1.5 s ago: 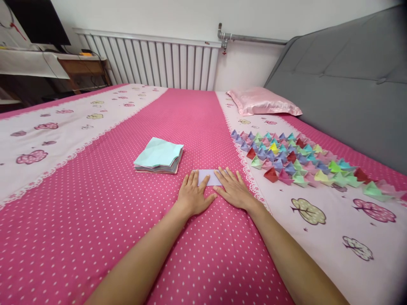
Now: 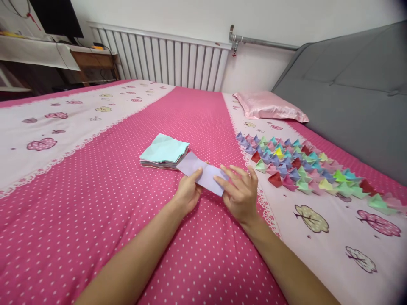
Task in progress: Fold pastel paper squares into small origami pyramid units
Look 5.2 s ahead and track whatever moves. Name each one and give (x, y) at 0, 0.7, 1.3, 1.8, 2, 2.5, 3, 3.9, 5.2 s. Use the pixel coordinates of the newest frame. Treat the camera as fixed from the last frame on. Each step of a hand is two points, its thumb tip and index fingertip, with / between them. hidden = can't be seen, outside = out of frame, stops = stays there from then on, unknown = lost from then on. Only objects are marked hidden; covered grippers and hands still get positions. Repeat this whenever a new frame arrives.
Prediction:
lavender origami paper: (203, 174) (216, 181) (221, 173) (229, 197) (226, 189) (227, 187) stops
left hand: (203, 167)/(205, 164) (215, 179)/(219, 178) (218, 176)/(224, 178) (230, 195)/(229, 203) (224, 184)/(224, 188) (222, 179)/(226, 189) (222, 182)/(223, 181) (223, 185)/(225, 183) (232, 195)/(230, 197)
right hand: (226, 183)/(214, 177) (220, 188)/(216, 185) (220, 180)/(220, 175) (228, 177)/(224, 176) (232, 173)/(230, 171) (234, 171)/(233, 172) (231, 175)/(230, 173) (226, 183)/(226, 181) (232, 173)/(230, 170)

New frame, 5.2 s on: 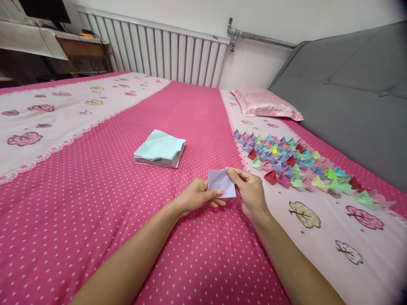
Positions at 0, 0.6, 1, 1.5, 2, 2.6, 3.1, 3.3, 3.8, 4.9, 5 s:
lavender origami paper: (221, 184) (226, 182) (214, 173) (217, 188) (217, 189) (217, 181) (219, 193) (226, 185) (222, 180) (210, 181) (210, 182)
left hand: (228, 193)/(226, 195) (227, 191)/(227, 211) (208, 168)/(211, 171) (218, 183)/(221, 181) (219, 183)/(223, 183) (213, 176)/(215, 175) (217, 179)/(219, 181) (212, 174)/(213, 178) (223, 185)/(223, 171) (209, 169)/(214, 176) (207, 167)/(213, 174)
right hand: (229, 170)/(226, 168) (232, 169)/(230, 166) (227, 173)/(226, 172) (223, 181)/(221, 180) (225, 181)/(223, 182) (244, 169)/(242, 167) (223, 179)/(222, 179) (232, 171)/(232, 173) (232, 168)/(227, 169) (224, 184)/(218, 174) (224, 186)/(218, 174)

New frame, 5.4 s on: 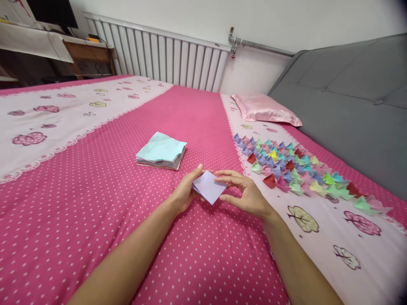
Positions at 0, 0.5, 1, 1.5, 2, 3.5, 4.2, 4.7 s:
lavender origami paper: (210, 187) (210, 189) (222, 179) (224, 166) (211, 169) (214, 177) (209, 168) (211, 166)
left hand: (202, 164)/(215, 173) (200, 164)/(215, 173) (213, 183)/(211, 168) (191, 159)/(211, 162) (209, 171)/(213, 167) (211, 172)/(215, 170) stops
right hand: (220, 197)/(214, 180) (221, 184)/(215, 178) (231, 173)/(233, 168) (227, 176)/(230, 171) (225, 177)/(226, 172) (222, 187)/(218, 188) (222, 184)/(220, 179) (225, 178)/(225, 179)

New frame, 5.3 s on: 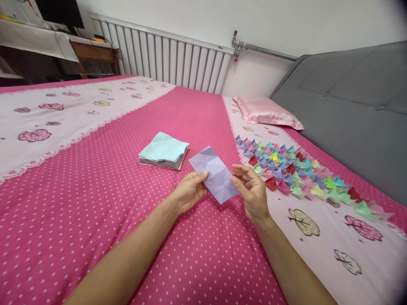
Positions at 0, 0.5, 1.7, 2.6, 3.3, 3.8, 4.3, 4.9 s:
lavender origami paper: (214, 175) (216, 178) (222, 200) (223, 185) (219, 181) (220, 166) (214, 167) (201, 169)
left hand: (210, 171)/(217, 171) (211, 171)/(217, 174) (218, 177)/(228, 184) (210, 176)/(219, 178) (206, 173)/(216, 173) (191, 159)/(213, 159) (200, 165)/(207, 165) (203, 168)/(205, 164)
right hand: (232, 178)/(234, 167) (229, 179)/(226, 176) (216, 193)/(217, 178) (239, 175)/(244, 158) (233, 188)/(231, 177) (233, 175)/(234, 173) (230, 177)/(240, 165) (222, 197)/(209, 178)

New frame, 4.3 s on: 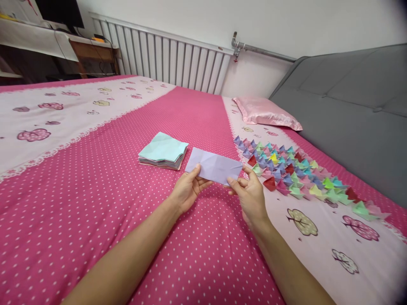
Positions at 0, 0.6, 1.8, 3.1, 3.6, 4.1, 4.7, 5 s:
lavender origami paper: (214, 167) (201, 169) (209, 168) (219, 177) (221, 174) (221, 169) (216, 166) (218, 165)
left hand: (200, 165)/(206, 165) (203, 168)/(205, 164) (217, 179)/(219, 175) (201, 178)/(209, 172) (214, 178)/(218, 174) (219, 183)/(220, 176) (216, 176)/(213, 179) (217, 176)/(212, 182)
right hand: (230, 177)/(239, 165) (221, 197)/(208, 178) (225, 180)/(237, 176) (222, 191)/(221, 171) (225, 187)/(219, 181) (226, 179)/(231, 184) (235, 176)/(237, 165) (239, 174)/(243, 166)

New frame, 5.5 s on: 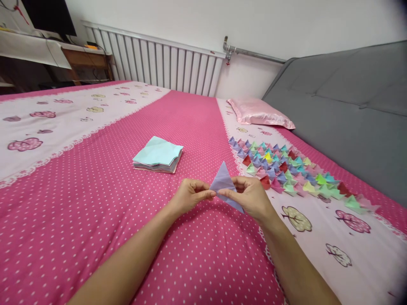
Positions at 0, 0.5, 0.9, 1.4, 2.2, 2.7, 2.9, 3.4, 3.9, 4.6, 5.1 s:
lavender origami paper: (225, 185) (224, 184) (214, 185) (214, 185) (214, 187) (206, 183) (206, 184) (213, 192) (221, 189) (222, 191) (215, 194)
left hand: (216, 193)/(213, 197) (213, 184)/(212, 189) (207, 176)/(205, 185) (207, 176)/(206, 184) (208, 178)/(207, 184) (209, 181)/(213, 181) (208, 181)/(214, 182) (213, 183)/(213, 189) (213, 180)/(211, 191) (226, 202)/(221, 176) (214, 190)/(220, 182)
right hand: (218, 191)/(219, 186) (220, 186)/(221, 187) (223, 182)/(215, 183) (227, 178)/(222, 173) (216, 187)/(217, 174) (220, 182)/(220, 169) (220, 181)/(219, 170) (224, 179)/(221, 173) (216, 189)/(218, 175) (223, 191)/(218, 175) (220, 189)/(211, 181)

